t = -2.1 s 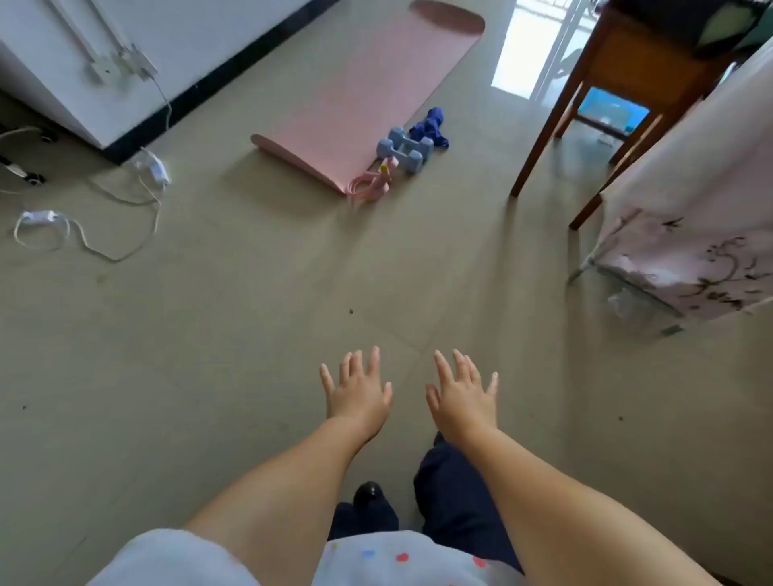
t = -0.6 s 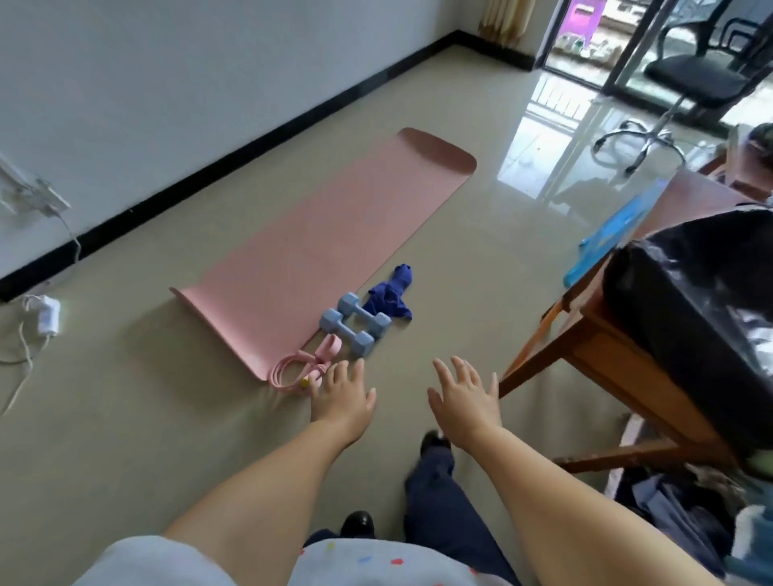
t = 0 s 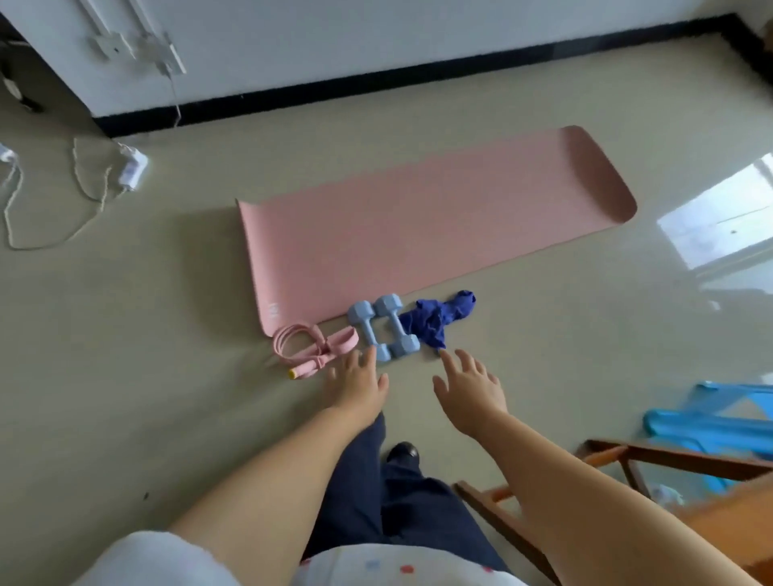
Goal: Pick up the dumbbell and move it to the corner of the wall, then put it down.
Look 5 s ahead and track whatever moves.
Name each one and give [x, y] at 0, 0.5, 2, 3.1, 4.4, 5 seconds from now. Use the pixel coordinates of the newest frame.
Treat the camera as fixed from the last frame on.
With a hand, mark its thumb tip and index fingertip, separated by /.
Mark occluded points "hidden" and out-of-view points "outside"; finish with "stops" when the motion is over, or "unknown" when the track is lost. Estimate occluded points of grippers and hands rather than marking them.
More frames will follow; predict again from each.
light blue dumbbell: [370, 332] [370, 332] [382, 306] [613, 201] outside outside
light blue dumbbell: [397, 325] [397, 325] [439, 309] [702, 308] outside outside
left hand: [383, 370]/[371, 339] [381, 309]/[372, 304] [388, 305]/[385, 306] [599, 216]/[603, 213] outside outside
right hand: [437, 372]/[443, 342] [413, 306]/[418, 294] [426, 302]/[431, 303] [689, 290]/[695, 292] outside outside

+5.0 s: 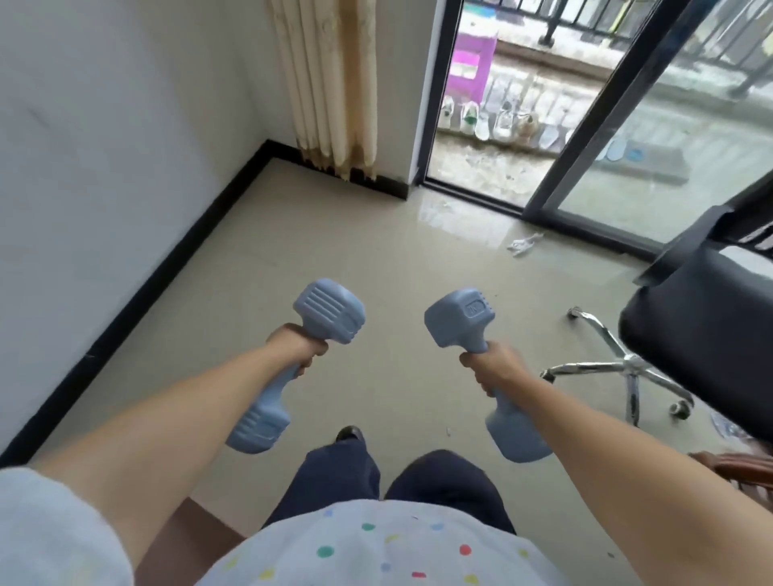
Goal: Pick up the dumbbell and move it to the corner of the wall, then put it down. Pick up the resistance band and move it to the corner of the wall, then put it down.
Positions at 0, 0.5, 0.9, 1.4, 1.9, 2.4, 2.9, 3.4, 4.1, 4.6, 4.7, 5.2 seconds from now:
light blue dumbbell: [294, 365] [332, 102] [329, 14] [350, 62] [369, 170] [377, 173] [387, 124] [387, 124] hidden hidden hidden hidden
light blue dumbbell: [489, 375] [459, 199] [435, 129] [391, 145] [385, 212] [391, 209] [395, 181] [395, 181] hidden hidden hidden hidden
left hand: [316, 352]/[314, 351] [333, 182]/[334, 179] [335, 112]/[332, 105] [352, 143]/[351, 142] [370, 207]/[368, 210] [376, 206]/[373, 207] [378, 179]/[378, 180] [389, 83]/[392, 83] [314, 120]/[296, 123] [332, 381]/[307, 408] [360, 462]/[337, 498] outside
right hand: [467, 360]/[469, 366] [446, 191]/[447, 195] [425, 124]/[426, 127] [384, 151]/[386, 151] [380, 214]/[383, 214] [386, 211]/[387, 211] [386, 187]/[390, 192] [406, 88]/[413, 83] [339, 92]/[319, 89] [305, 321]/[273, 338] [331, 385]/[298, 411] outside

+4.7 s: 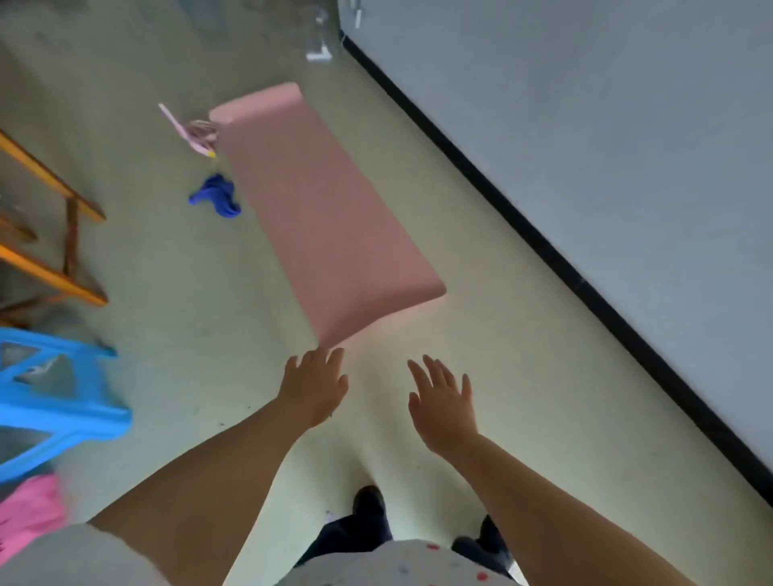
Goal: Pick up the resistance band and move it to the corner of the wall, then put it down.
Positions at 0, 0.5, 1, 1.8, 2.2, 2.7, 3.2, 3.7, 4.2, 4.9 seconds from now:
pink resistance band: [194, 134] [194, 134] [194, 134] [194, 134] [194, 134] [194, 134] [194, 134] [201, 138] [184, 89] outside
left hand: [345, 370]/[340, 344] [238, 261]/[234, 248] [111, 182]/[107, 179] [52, 53]/[53, 55] [32, 32]/[36, 34] [86, 13]/[96, 16] [146, 68]/[154, 73] [176, 133]/[178, 138] [154, 85]/[158, 92] outside
right hand: [413, 389]/[413, 354] [318, 252]/[314, 234] [181, 174]/[177, 165] [114, 54]/[112, 46] [99, 40]/[105, 41] [132, 32]/[144, 37] [175, 83]/[181, 91] [208, 152]/[215, 154] [180, 100]/[186, 103] [120, 3]/[125, 11]

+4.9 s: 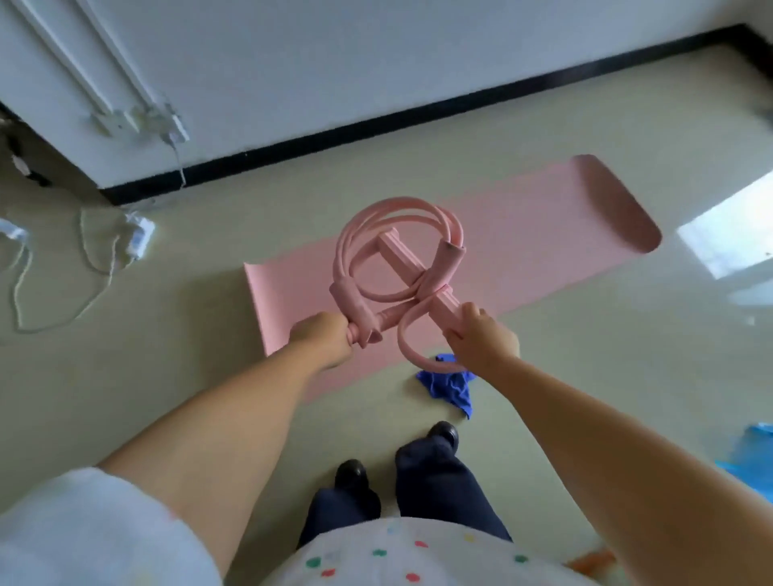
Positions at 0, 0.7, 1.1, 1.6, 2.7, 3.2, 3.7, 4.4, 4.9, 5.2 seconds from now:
pink resistance band: [400, 283] outside outside outside outside outside outside [754, 101] outside outside
left hand: [351, 337]/[347, 334] [766, 354]/[759, 356] outside outside outside outside outside [754, 80]/[747, 82] outside outside
right hand: [454, 325]/[465, 318] outside outside outside outside outside outside outside outside outside

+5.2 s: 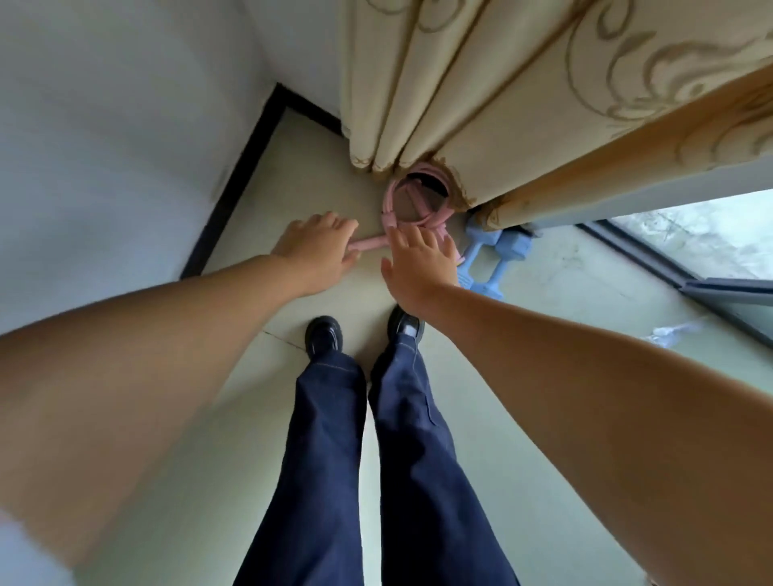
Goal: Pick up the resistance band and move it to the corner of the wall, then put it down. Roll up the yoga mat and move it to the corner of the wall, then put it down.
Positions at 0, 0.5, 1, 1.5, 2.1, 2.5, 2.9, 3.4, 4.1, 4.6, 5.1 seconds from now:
left hand: [358, 246]/[350, 224] [178, 388]/[122, 335] outside outside outside outside outside outside outside outside outside
right hand: [385, 255]/[389, 224] [241, 350]/[206, 277] outside outside outside outside outside outside outside outside outside

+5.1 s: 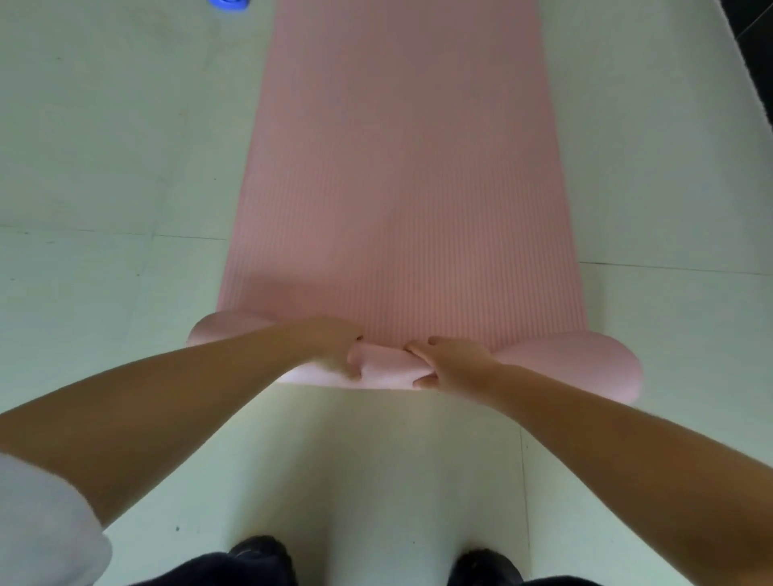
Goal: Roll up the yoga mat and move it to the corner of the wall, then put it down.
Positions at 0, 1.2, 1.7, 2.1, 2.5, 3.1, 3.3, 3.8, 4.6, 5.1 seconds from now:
pink yoga mat: [408, 211] [398, 290] [399, 270] [397, 249] [394, 236] [396, 225] [394, 238] [389, 256] [390, 236] [396, 243]
left hand: [359, 374]/[359, 343] [334, 486]/[356, 444] [350, 459]/[374, 405] [342, 428]/[373, 381] [344, 388]/[361, 357] [356, 380]/[372, 337] [344, 420]/[366, 373] [316, 492]/[348, 418] [324, 414]/[346, 351] [334, 400]/[371, 371]
right hand: [412, 378]/[405, 346] [400, 463]/[417, 436] [438, 497]/[415, 435] [433, 437]/[415, 397] [440, 466]/[419, 389] [430, 384]/[421, 346] [430, 404]/[422, 386] [419, 421]/[404, 387] [462, 429]/[420, 371] [466, 444]/[448, 393]

